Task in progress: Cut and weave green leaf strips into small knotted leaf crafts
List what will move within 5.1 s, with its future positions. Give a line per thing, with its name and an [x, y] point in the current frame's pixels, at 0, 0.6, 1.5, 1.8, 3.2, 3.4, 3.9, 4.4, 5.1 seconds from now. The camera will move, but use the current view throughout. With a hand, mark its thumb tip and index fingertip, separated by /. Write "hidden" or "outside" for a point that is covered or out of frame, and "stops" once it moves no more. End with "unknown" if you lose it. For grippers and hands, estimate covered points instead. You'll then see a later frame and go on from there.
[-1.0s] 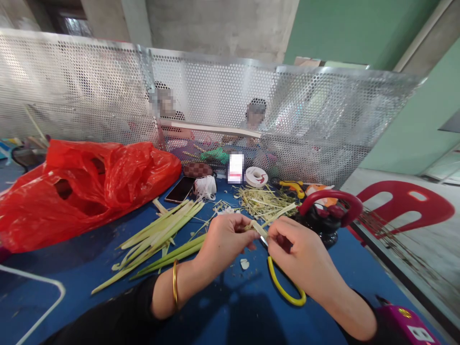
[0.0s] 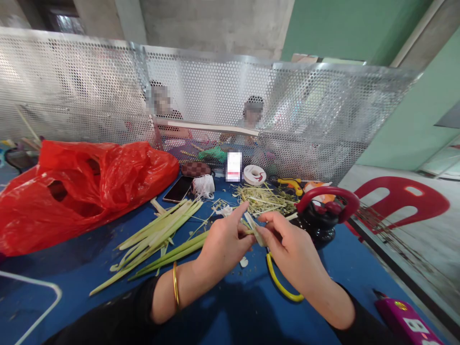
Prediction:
pale green woven leaf strip: [256, 232] [262, 243] [263, 251] [267, 255] [257, 230] [257, 236] [253, 226] [246, 219] [244, 213]
left hand: [250, 239]/[249, 203] [263, 257]/[266, 260] [270, 271]/[271, 272] [269, 272]/[267, 280] [272, 241]/[268, 240] [264, 223]/[269, 243] [256, 218]/[261, 227] [248, 208]/[253, 215] [253, 213]/[249, 216]
right hand: [261, 228]/[258, 224] [265, 221]/[266, 232] [271, 210]/[271, 223] [275, 209]/[274, 219] [276, 205]/[273, 210] [263, 216]/[264, 226] [264, 211]/[261, 221] [252, 226]/[252, 236] [268, 216]/[269, 224]

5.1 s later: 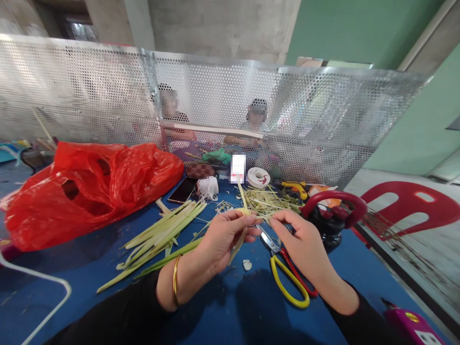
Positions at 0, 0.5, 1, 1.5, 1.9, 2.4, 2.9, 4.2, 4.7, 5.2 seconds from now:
pale green woven leaf strip: [249, 216] [252, 217] [250, 220] [265, 236] [268, 246] [269, 253] [271, 259] [275, 258] [273, 259] [265, 239]
left hand: [258, 215]/[254, 218] [264, 221]/[261, 224] [259, 217]/[259, 219] [277, 247]/[274, 243] [277, 255]/[278, 253] [277, 272]/[280, 269] [278, 279]/[282, 275] [285, 257]/[276, 275] [286, 269]/[280, 277] [272, 245]/[273, 251]
right hand: [273, 219]/[274, 227] [247, 237]/[252, 254] [251, 262]/[266, 278] [267, 221]/[268, 231] [284, 213]/[291, 228] [261, 237]/[264, 242] [262, 232]/[269, 240] [262, 225]/[270, 236] [261, 224]/[262, 234] [265, 224]/[269, 235]

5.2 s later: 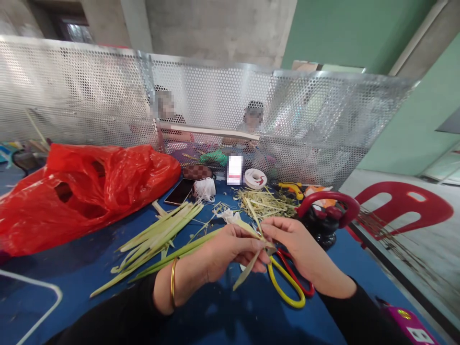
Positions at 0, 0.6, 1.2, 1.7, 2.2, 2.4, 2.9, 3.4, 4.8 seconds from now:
pale green woven leaf strip: [261, 240] [260, 241] [247, 220] [245, 220] [247, 220] [246, 222] [252, 229] [258, 241] [265, 251]
left hand: [268, 246]/[268, 252] [268, 242]/[267, 253] [254, 216]/[254, 221] [255, 220]/[253, 223] [253, 214]/[251, 226] [259, 221]/[253, 231] [265, 236]/[258, 242] [268, 249]/[262, 256] [270, 263]/[263, 271]
right hand: [261, 225]/[265, 236] [259, 223]/[265, 234] [263, 224]/[264, 236] [250, 240]/[255, 255] [264, 223]/[261, 215] [260, 227]/[259, 232] [261, 223]/[260, 235] [257, 229]/[266, 240] [257, 229]/[267, 242]

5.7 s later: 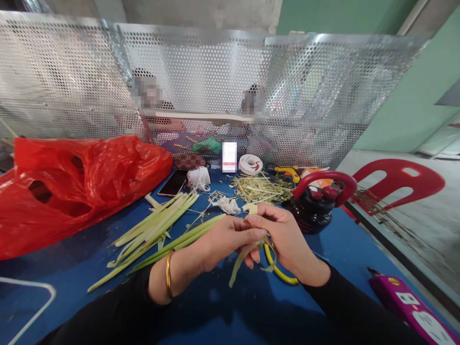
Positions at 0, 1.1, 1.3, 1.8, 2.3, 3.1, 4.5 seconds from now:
pale green woven leaf strip: [261, 239] [256, 233] [247, 217] [240, 210] [242, 213] [251, 226] [236, 213]
left hand: [270, 234]/[260, 253] [271, 240]/[265, 250] [250, 205]/[254, 221] [249, 206]/[248, 216] [248, 204]/[249, 220] [261, 228]/[255, 242] [245, 206]/[245, 211]
right hand: [248, 217]/[259, 227] [251, 215]/[251, 223] [267, 202]/[264, 210] [248, 223]/[252, 237] [257, 207]/[255, 221] [252, 210]/[258, 219] [238, 243]/[237, 255]

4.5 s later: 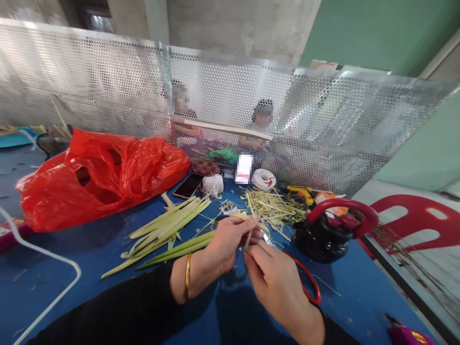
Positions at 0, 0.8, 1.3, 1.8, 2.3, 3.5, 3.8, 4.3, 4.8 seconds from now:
pale green woven leaf strip: [252, 225] [267, 242] [265, 254] [268, 253] [271, 251] [246, 261] [236, 244] [235, 244] [241, 243]
left hand: [262, 220]/[260, 224] [283, 251]/[272, 252] [274, 260]/[273, 264] [276, 267]/[278, 269] [279, 253]/[278, 257] [256, 257]/[250, 265] [239, 234]/[241, 240] [242, 241]/[243, 245] [246, 246]/[250, 251]
right hand: [250, 256]/[249, 268] [267, 228]/[275, 239] [262, 238]/[261, 242] [265, 237]/[268, 245] [271, 224]/[266, 227] [260, 250]/[251, 246] [250, 255]/[246, 253] [238, 271]/[243, 292] [257, 250]/[247, 247]

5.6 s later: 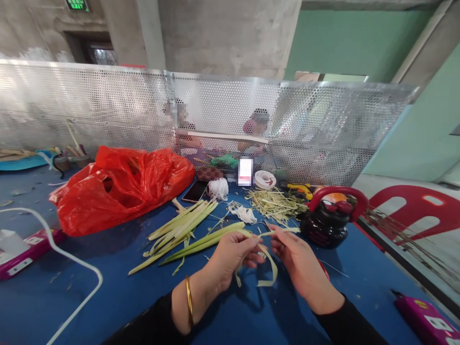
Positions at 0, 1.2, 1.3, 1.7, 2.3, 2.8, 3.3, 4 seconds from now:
pale green woven leaf strip: [257, 241] [242, 238] [242, 239] [250, 244] [256, 248] [246, 238] [266, 260] [260, 248]
left hand: [264, 236]/[262, 244] [251, 235]/[253, 237] [251, 236]/[252, 236] [261, 242]/[258, 245] [264, 240]/[263, 248] [251, 232]/[254, 236] [275, 261]/[276, 272] [262, 251]/[266, 260]
right hand: [277, 229]/[272, 230] [253, 268]/[244, 267] [249, 276]/[241, 271] [242, 273]/[236, 275] [260, 240]/[262, 251] [269, 245]/[262, 236] [269, 241]/[269, 250] [267, 240]/[265, 239]

